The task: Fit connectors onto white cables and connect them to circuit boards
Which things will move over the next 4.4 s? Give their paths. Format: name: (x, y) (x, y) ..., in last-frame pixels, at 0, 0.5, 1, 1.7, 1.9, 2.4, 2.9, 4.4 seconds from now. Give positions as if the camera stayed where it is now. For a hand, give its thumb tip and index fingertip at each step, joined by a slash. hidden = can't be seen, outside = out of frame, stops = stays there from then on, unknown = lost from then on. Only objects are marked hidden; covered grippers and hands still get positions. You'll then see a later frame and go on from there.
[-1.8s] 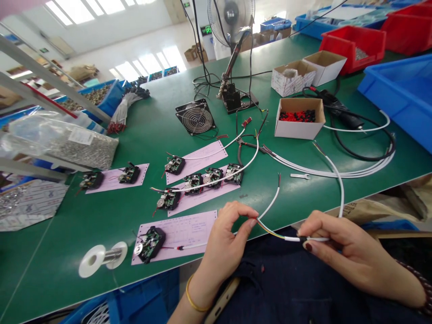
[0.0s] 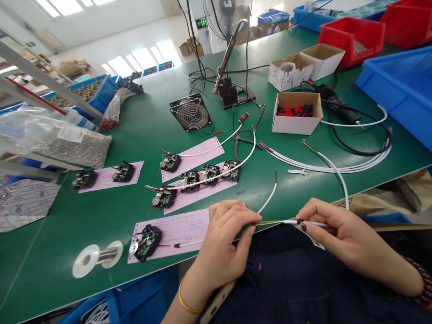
white cable: (347, 205) (343, 208) (336, 205) (331, 212) (329, 214) (327, 215) (330, 217) (231, 148)
small black connector: (300, 221) (294, 225) (280, 222) (280, 234) (279, 234) (282, 241) (274, 239) hidden
small red connector: hidden hidden (265, 222) (267, 236) (266, 236) (270, 244) (270, 241) (174, 164)
left hand: (249, 226)/(261, 224) (259, 229)/(272, 228) (262, 221)/(260, 227) (260, 236)/(265, 242) (261, 235)/(264, 241) (261, 243)/(267, 249) (259, 239)/(265, 244) (198, 245)/(207, 240)
right hand: (300, 223)/(300, 231) (294, 228)/(295, 232) (282, 224)/(281, 226) (283, 235)/(281, 237) (282, 235)/(283, 237) (285, 242)/(285, 245) (281, 243)/(276, 241) (243, 153)/(237, 146)

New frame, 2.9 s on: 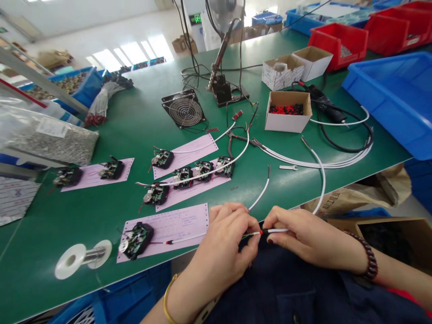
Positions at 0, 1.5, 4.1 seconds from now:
white cable: (317, 208) (224, 143) (215, 175)
small red connector: (261, 232) (166, 159) hidden
left hand: (251, 231)/(257, 236) (191, 240)/(200, 235) (202, 228)/(200, 215)
right hand: (272, 235)/(268, 233) (236, 147)/(230, 141) (269, 184)/(267, 181)

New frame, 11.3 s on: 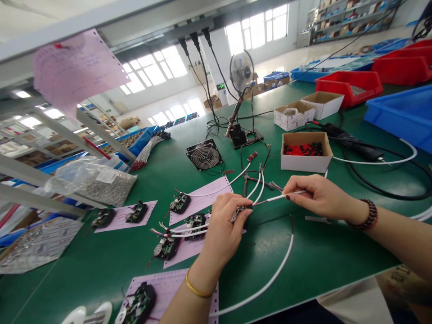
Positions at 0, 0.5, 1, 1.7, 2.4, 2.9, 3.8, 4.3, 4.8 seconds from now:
white cable: (325, 177) (321, 189) (327, 184) (400, 135) (352, 151) (330, 173) (329, 180) (324, 183) (320, 189)
small red connector: hidden hidden hidden hidden (254, 191) (253, 206) (256, 211) (266, 210) (268, 215)
small black connector: (251, 205) (266, 214) (268, 213) (283, 189) (299, 164) (288, 196) (284, 205) (274, 208) (276, 213)
left hand: (247, 208)/(253, 206) (263, 215)/(263, 217) (264, 213)/(259, 220) (331, 131)/(321, 124) (253, 193)/(252, 189) (253, 208)/(248, 207) (250, 208)/(253, 209) (263, 213)/(263, 217) (263, 218)/(268, 219)
right hand: (285, 196)/(286, 200) (278, 213)/(279, 216) (273, 215)/(267, 214) (376, 103)/(354, 112) (302, 167)/(293, 169) (291, 197)/(283, 200) (287, 202)/(280, 205) (280, 209)/(273, 211) (281, 212)/(276, 215)

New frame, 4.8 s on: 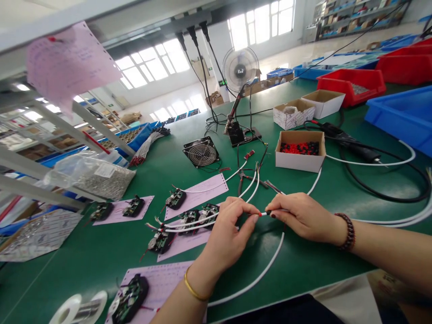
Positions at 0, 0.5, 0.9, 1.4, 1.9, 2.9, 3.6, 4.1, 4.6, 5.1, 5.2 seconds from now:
white cable: (311, 190) (311, 189) (312, 189) (312, 191) (296, 193) (210, 221) stops
white cable with red connector: hidden hidden hidden hidden hidden hidden (213, 164) (154, 207) (138, 221) stops
white cable with red connector: (218, 185) (218, 185) (218, 185) (218, 185) (220, 185) (222, 183) (205, 169) (154, 192) (136, 180) (215, 190) (217, 189)
small red connector: (260, 214) (261, 213) (261, 213) (263, 219) (243, 189) hidden hidden hidden hidden hidden hidden
left hand: (255, 216)/(259, 218) (256, 216)/(262, 217) (257, 216)/(259, 218) (258, 221)/(260, 225) (222, 200)/(225, 197) (290, 244)/(293, 236) (295, 247)/(301, 235) unknown
right hand: (272, 211)/(268, 214) (273, 210)/(268, 214) (272, 210)/(269, 214) (274, 216)/(270, 219) (282, 193)/(278, 196) (213, 182)/(216, 179) (197, 175)/(204, 177) (109, 235)/(120, 220) (109, 195)/(121, 194) (188, 187)/(193, 179) (194, 188)/(199, 180)

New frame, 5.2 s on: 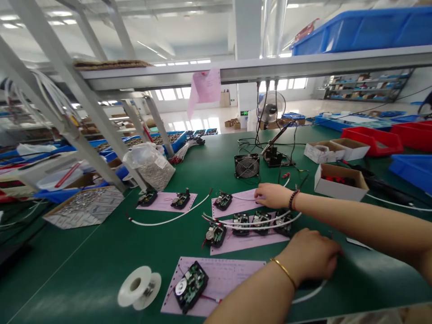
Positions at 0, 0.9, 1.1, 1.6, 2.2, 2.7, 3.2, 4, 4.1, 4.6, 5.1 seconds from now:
white cable: hidden (412, 223) outside outside (431, 221) (428, 221) outside (417, 224) (418, 225) (425, 229) (425, 229)
left hand: (336, 259)/(339, 256) (323, 239)/(333, 243) (336, 223)/(343, 227) (334, 176)/(327, 173) (330, 179)/(325, 174) (333, 176)/(325, 172) (316, 185)/(313, 185) (299, 212)/(303, 210) stops
right hand: (249, 191)/(250, 186) (344, 174)/(354, 177) (372, 152)/(375, 160) (378, 158)/(376, 163) (367, 163)/(366, 163) (364, 163)/(361, 163) (346, 180)/(337, 180) (337, 210)/(335, 216) (336, 209)/(333, 215) (335, 206)/(333, 213) (336, 210)/(337, 218)

